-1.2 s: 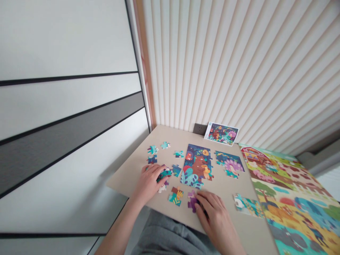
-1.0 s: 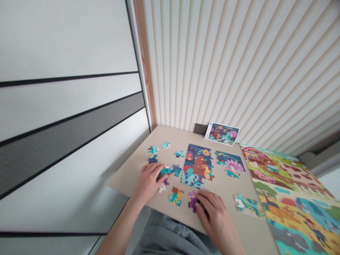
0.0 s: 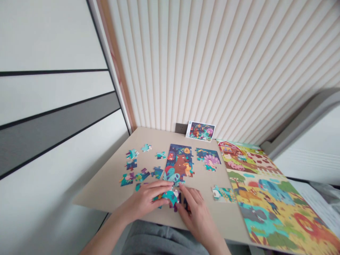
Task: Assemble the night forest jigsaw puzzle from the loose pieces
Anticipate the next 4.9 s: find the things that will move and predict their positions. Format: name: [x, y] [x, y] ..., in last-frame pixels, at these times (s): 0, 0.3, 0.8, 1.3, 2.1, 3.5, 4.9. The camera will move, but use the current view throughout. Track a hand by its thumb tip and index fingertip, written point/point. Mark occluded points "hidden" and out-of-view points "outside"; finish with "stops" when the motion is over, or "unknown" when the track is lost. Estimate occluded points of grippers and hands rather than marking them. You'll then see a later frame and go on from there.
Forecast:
teal puzzle piece with white rabbit face: [171, 196] [181, 194] [181, 190] [181, 188] [155, 163] [151, 163] [151, 163]
light blue puzzle piece with white rabbit ear: [147, 147] [147, 147] [147, 147] [147, 147] [147, 147] [150, 147] [174, 183]
left hand: [166, 200]/[173, 188] [176, 197]/[182, 187] [175, 191]/[181, 181] [173, 189]/[179, 179] [152, 161]/[156, 159] [149, 149]/[154, 145] [172, 181]/[178, 176]
right hand: [180, 204]/[178, 185] [186, 203]/[184, 187] [185, 202]/[184, 186] [186, 200]/[185, 188] [186, 200]/[182, 193] [186, 200]/[181, 197] [186, 199]/[184, 186]

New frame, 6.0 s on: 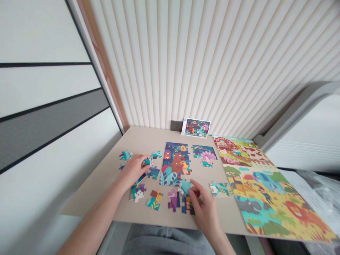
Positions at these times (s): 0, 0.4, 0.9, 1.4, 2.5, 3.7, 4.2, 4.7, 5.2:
teal puzzle piece with white rabbit face: [148, 162] [146, 162] [177, 178] [193, 187] [195, 187] [197, 176] [192, 170] stops
light blue puzzle piece with white rabbit ear: [186, 187] [186, 187] [198, 185] [205, 186] [206, 185] [205, 175] stops
left hand: [150, 165]/[150, 158] [149, 165]/[148, 158] [178, 179]/[181, 168] [196, 188]/[196, 179] [202, 190]/[201, 181] [178, 165]/[184, 164] [185, 178]/[189, 174] [188, 182]/[194, 175] [187, 181]/[194, 176]
right hand: [192, 192]/[190, 182] [192, 192]/[190, 183] [204, 188]/[203, 179] [209, 188]/[208, 181] [211, 187]/[210, 180] [201, 182]/[198, 171] [198, 175]/[192, 171] [203, 174]/[199, 167] [208, 179]/[205, 168]

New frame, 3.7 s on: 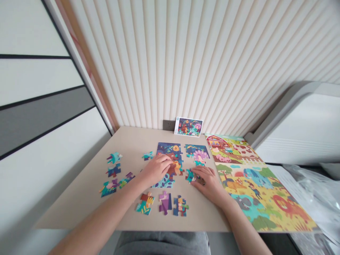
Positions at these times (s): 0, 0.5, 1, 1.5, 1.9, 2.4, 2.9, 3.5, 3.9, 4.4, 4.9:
teal puzzle piece with white rabbit face: [190, 176] [185, 170] stops
left hand: [170, 165]/[176, 165] [177, 178]/[181, 174] [180, 182]/[186, 176] [179, 182]/[186, 176] [179, 182]/[185, 176] [178, 181]/[185, 176] [178, 182]/[184, 176] [177, 181]/[183, 176] [172, 175]/[178, 168] [168, 171]/[171, 162] [168, 171]/[172, 162]
right hand: [193, 182]/[190, 171] [191, 174]/[185, 171] [196, 173]/[191, 166] [200, 178]/[197, 167] [196, 176]/[191, 171] [197, 176]/[191, 172] [197, 175]/[191, 171] [194, 176]/[189, 172] [209, 166]/[202, 160] [204, 169]/[198, 165] [203, 170]/[196, 166]

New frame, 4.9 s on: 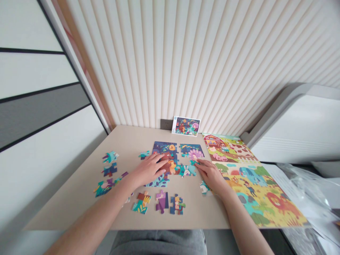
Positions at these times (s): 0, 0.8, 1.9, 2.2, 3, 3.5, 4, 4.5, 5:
turquoise puzzle piece with purple and white edges: [110, 157] [110, 157] [110, 157] [111, 158] [112, 155] [173, 164] [180, 164] [196, 157] [188, 155]
joined puzzle section with brown bear: [165, 163] [165, 163] [165, 163] [165, 163] [165, 163] [165, 163] [165, 163] [164, 160] [157, 160]
left hand: [165, 170]/[169, 161] [165, 170]/[169, 161] [159, 163]/[163, 153] [116, 158]/[119, 152] [114, 159]/[112, 150] [173, 158]/[175, 157] [180, 156]/[183, 153] [176, 171]/[183, 163] [167, 174]/[176, 169]
right hand: [200, 169]/[194, 165] [200, 167]/[194, 161] [204, 165]/[198, 160] [205, 167]/[200, 163] [204, 168]/[199, 165] [201, 168]/[194, 163] [194, 165]/[190, 158] [201, 158]/[201, 154] [193, 154]/[191, 151]

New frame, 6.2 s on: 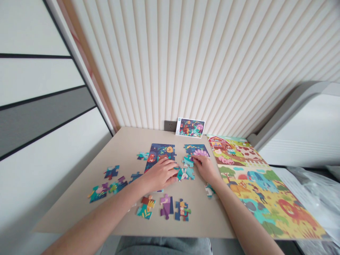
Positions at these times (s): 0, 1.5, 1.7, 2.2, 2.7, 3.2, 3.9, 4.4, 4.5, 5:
turquoise puzzle piece with purple and white edges: [189, 161] [194, 159] [194, 159] [195, 159] [191, 165] [187, 177] [187, 189] [187, 191] [188, 190] [191, 192]
teal leaf-patterned puzzle piece: [142, 156] [142, 156] [142, 156] [142, 156] [142, 158] [140, 157] [140, 151] [143, 154] [142, 154] [135, 157]
left hand: [178, 179]/[181, 175] [114, 178]/[116, 170] [92, 180]/[96, 171] [96, 182]/[102, 171] [146, 161]/[145, 152] [141, 159]/[140, 153] [138, 151]/[140, 146] [142, 152]/[141, 145] [141, 152]/[141, 149] [136, 152]/[140, 152]
right hand: [195, 159]/[190, 156] [201, 157]/[199, 153] [201, 157]/[198, 154] [201, 158]/[198, 155] [197, 162]/[194, 159] [192, 172]/[190, 168] [190, 182]/[188, 181] [192, 187]/[187, 183] [192, 187]/[187, 183] [195, 189]/[191, 189]

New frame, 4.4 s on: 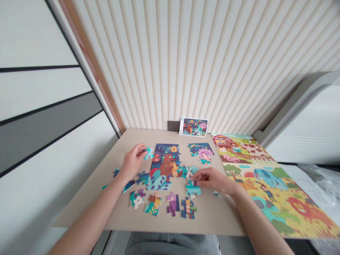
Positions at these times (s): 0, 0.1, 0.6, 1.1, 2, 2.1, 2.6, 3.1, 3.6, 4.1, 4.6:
teal leaf-patterned puzzle piece: [149, 153] [147, 154] [141, 157] [140, 158] [137, 159] stops
left hand: [147, 152]/[146, 146] [146, 152]/[147, 149] [141, 152]/[145, 152] [155, 159]/[158, 152] [162, 166]/[163, 156] [161, 166]/[163, 156] [148, 187]/[154, 179] [172, 227]/[180, 214] [171, 229]/[182, 217] [131, 220]/[139, 209] [135, 207]/[139, 190]
right hand: [197, 185]/[192, 181] [197, 185]/[192, 181] [200, 187]/[197, 187] [201, 158]/[199, 150] [206, 161]/[203, 153] [206, 161]/[203, 153] [222, 187]/[215, 177] [214, 201]/[212, 185] [200, 226]/[192, 214] [201, 215]/[197, 202] [201, 214]/[198, 201]

